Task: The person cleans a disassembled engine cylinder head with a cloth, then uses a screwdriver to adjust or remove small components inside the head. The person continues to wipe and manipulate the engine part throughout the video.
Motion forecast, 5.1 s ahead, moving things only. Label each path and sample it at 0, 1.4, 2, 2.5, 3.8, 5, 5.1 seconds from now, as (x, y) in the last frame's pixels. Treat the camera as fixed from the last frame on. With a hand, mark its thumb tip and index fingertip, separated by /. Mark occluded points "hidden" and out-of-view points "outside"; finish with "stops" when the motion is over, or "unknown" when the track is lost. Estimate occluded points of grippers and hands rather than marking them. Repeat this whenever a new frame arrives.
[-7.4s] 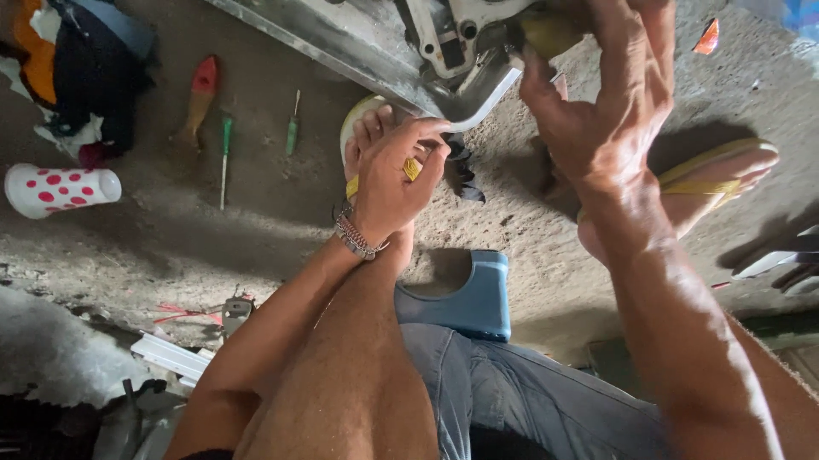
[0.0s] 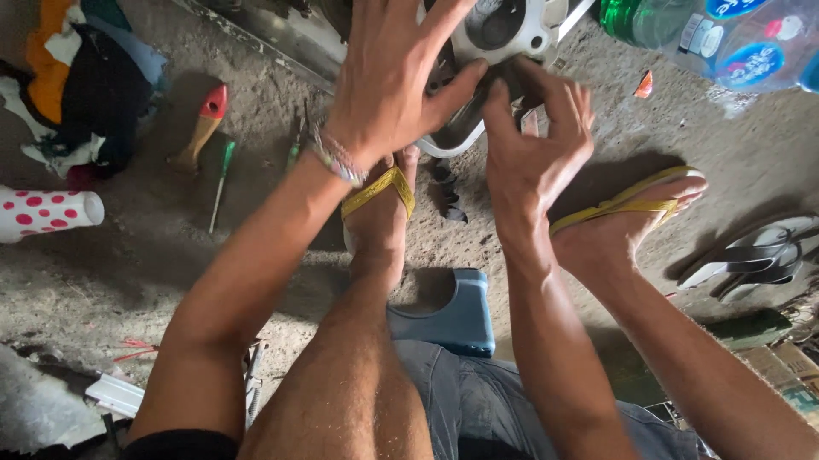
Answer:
silver metal engine cylinder head: (486, 28) (491, 15) (491, 15) (491, 15) (491, 15) (472, 41) (471, 43)
small dark piece of abrasive cloth: (509, 79) (477, 160) (494, 162) (479, 169) (503, 125) (509, 61) (505, 61)
left hand: (492, 53)/outside (469, 165)/(432, 62) (492, 165)/(456, 73) (473, 185)/(442, 78) (456, 124)/(433, 68) (438, 99)/(440, 57) (438, 100)/(439, 56)
right hand: (504, 87)/(518, 63) (499, 146)/(489, 150) (509, 144)/(487, 151) (477, 166)/(481, 160) (515, 114)/(510, 115) (508, 58)/(513, 55) (508, 56)/(511, 54)

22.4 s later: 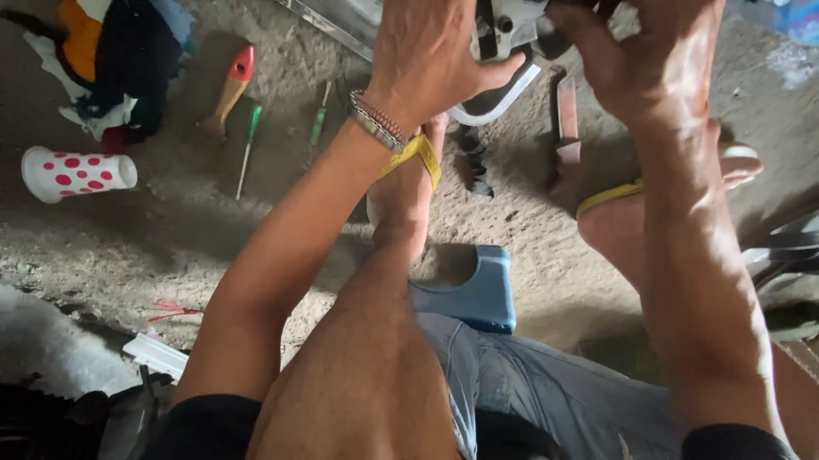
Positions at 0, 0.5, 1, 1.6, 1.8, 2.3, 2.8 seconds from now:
small dark piece of abrasive cloth: hidden (625, 15) (557, 26) outside (571, 9) (566, 1) (565, 1)

